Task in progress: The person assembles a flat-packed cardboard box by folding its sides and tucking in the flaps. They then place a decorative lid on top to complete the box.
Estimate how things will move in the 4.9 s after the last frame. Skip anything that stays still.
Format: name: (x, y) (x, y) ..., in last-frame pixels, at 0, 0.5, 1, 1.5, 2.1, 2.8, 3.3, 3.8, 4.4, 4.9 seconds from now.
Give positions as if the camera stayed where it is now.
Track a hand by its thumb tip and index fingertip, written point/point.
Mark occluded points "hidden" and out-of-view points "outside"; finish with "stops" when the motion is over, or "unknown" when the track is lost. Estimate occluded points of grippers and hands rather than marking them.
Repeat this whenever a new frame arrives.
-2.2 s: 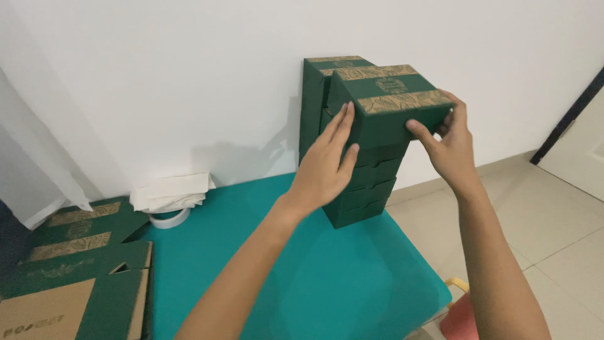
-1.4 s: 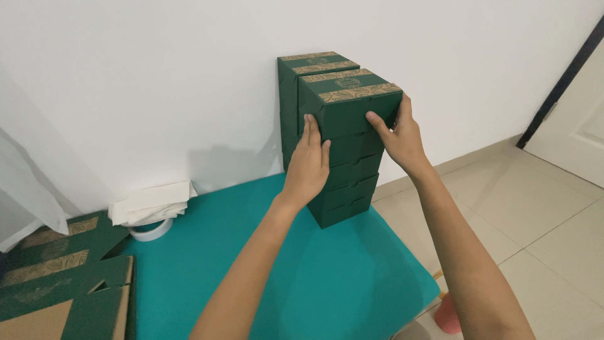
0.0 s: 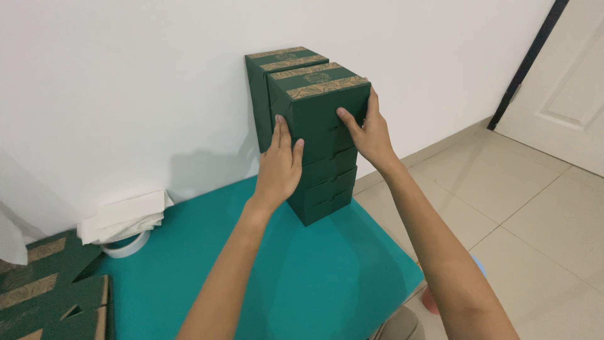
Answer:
flat green and brown cardboard box blank: (38, 310) (38, 310) (38, 310) (38, 310) (38, 310) (38, 310) outside outside outside outside
left hand: (301, 139)/(283, 118) (295, 165)/(275, 140) outside outside outside outside outside outside outside outside
right hand: (336, 103)/(366, 79) (342, 114)/(365, 86) (274, 319)/(267, 289) outside/(249, 328) outside/(254, 327) outside/(254, 330) outside/(256, 329) outside/(257, 329) outside/(256, 329) outside/(251, 327)

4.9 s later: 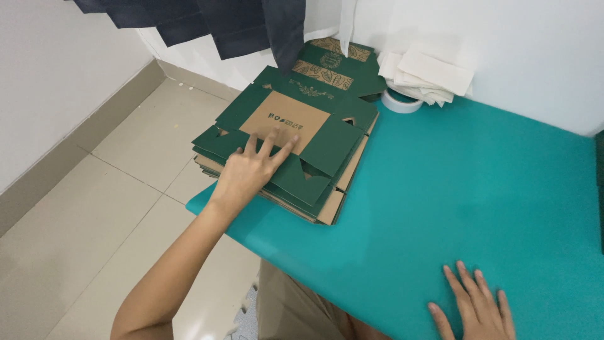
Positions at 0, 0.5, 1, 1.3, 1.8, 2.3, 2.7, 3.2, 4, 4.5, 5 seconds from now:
flat green and brown cardboard box blank: (297, 106) (293, 95) (332, 102) (476, 209) (454, 251) (463, 252) (459, 257) (456, 247) (453, 246) (454, 245) (460, 246)
left hand: (255, 152)/(294, 136) (242, 149)/(284, 136) (278, 162)/(266, 197) (389, 283)/(363, 250) (421, 337)/(400, 307) outside/(426, 324) (391, 339)/(419, 321) (417, 290)/(397, 276) (404, 287)/(402, 247) (408, 300)/(431, 276) (427, 335)/(441, 289)
right hand: (429, 303)/(449, 266) (430, 307)/(449, 268) (438, 311)/(457, 271) outside/(579, 304) (537, 317)/(536, 279) outside/(444, 315) outside/(457, 338) (483, 319)/(476, 294) (468, 319)/(496, 312) (482, 338)/(473, 294) outside/(458, 300)

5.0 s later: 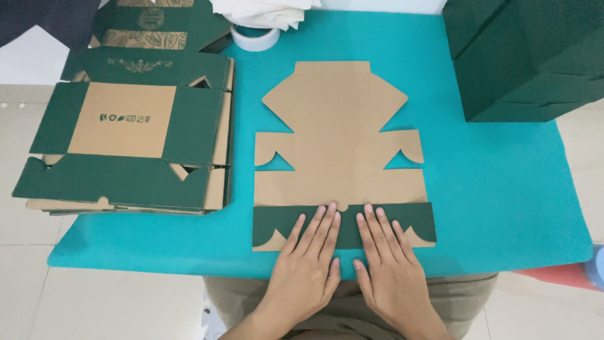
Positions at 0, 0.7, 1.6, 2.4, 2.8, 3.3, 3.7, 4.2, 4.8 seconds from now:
flat green and brown cardboard box blank: (338, 170) (339, 171) (339, 170) (340, 171) (343, 204) (345, 159) (342, 160) stops
left hand: (342, 259)/(341, 214) (336, 284)/(341, 243) (336, 258)/(319, 210) (346, 284)/(329, 212) (308, 271)/(325, 246) (313, 157)/(313, 138) (314, 156)/(319, 135) (335, 187)/(326, 140) (331, 207)/(324, 155)
right hand: (354, 259)/(359, 216) (354, 276)/(344, 242) (380, 237)/(377, 230) (348, 272)/(362, 211) (399, 278)/(375, 248) (382, 148)/(373, 133) (371, 154)/(357, 130) (345, 199)/(346, 150) (357, 173)/(347, 141)

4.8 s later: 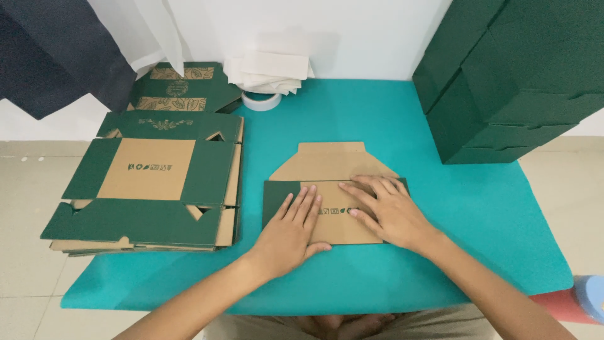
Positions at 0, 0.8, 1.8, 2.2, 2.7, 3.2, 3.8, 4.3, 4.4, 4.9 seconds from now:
flat green and brown cardboard box blank: (335, 200) (335, 216) (334, 215) (333, 216) (333, 214) (332, 216) (332, 215) (328, 213) (328, 213) (330, 207)
left hand: (330, 246)/(321, 198) (342, 209)/(334, 172) (348, 218)/(338, 176) (347, 219)/(338, 176) (348, 217)/(338, 175) (349, 217)/(339, 174) (347, 216)/(339, 173) (348, 221)/(359, 225) (349, 217)/(356, 225) (263, 199)/(273, 207)
right hand: (352, 213)/(341, 185) (328, 248)/(354, 219) (381, 207)/(370, 185) (379, 212)/(370, 192) (393, 232)/(376, 213) (390, 246)/(382, 219) (395, 266)/(386, 237) (377, 228)/(386, 220) (388, 224)/(384, 209) (425, 217)/(419, 200)

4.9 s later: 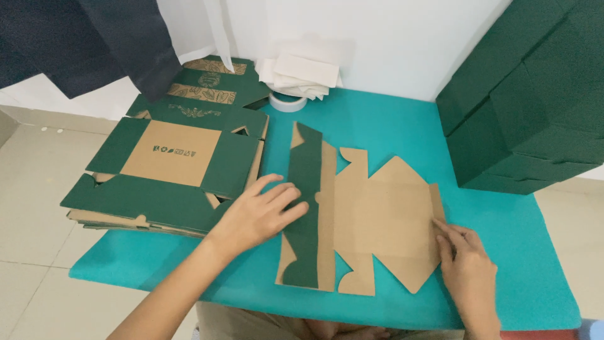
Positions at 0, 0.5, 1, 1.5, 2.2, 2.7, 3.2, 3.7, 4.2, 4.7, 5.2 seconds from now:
flat green and brown cardboard box blank: (351, 215) (353, 213) (357, 211) (360, 206) (357, 211) (359, 209) (359, 206) (360, 205) (361, 208) (358, 212) (350, 211)
left hand: (290, 198)/(299, 207) (277, 214)/(291, 203) (400, 312)/(392, 267) (398, 253)/(383, 235) (388, 241)/(400, 239) (386, 241)/(400, 236) (385, 240)/(397, 232) (382, 239)/(394, 230) (385, 240)/(395, 233) (276, 240)/(293, 212) (352, 303)/(352, 260)
right hand: (442, 239)/(437, 221) (439, 237)/(437, 217) (425, 245)/(412, 233) (435, 258)/(427, 239) (436, 261)/(429, 243) (409, 273)/(420, 246) (393, 271)/(398, 245) (384, 275)/(382, 245) (405, 277)/(412, 244) (414, 272)/(411, 246) (413, 273)/(412, 246)

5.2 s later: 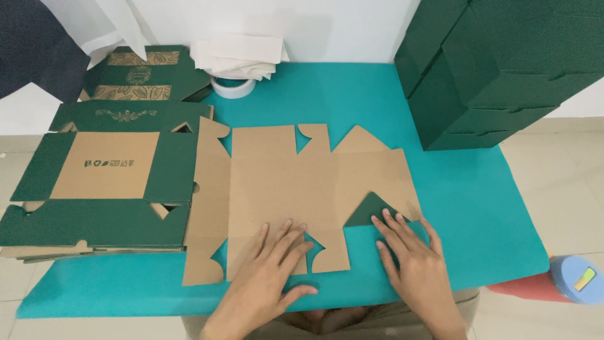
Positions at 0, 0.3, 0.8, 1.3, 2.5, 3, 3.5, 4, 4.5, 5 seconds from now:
flat green and brown cardboard box blank: (306, 193) (306, 194) (304, 192) (301, 192) (326, 196) stops
left hand: (317, 288)/(314, 244) (325, 285)/(314, 236) (337, 281)/(317, 227) (336, 273)/(319, 225) (282, 303)/(271, 246) (296, 290)/(278, 239) (261, 279)/(260, 252) (282, 278)/(277, 233) (314, 278)/(305, 235) (315, 276)/(302, 233)
right hand: (378, 245)/(374, 218) (358, 257)/(350, 230) (344, 254)/(338, 226) (334, 259)/(330, 227) (381, 235)/(379, 225) (375, 260)/(358, 251) (362, 262)/(340, 255) (344, 261)/(330, 231) (330, 265)/(323, 232) (323, 263)/(317, 234)

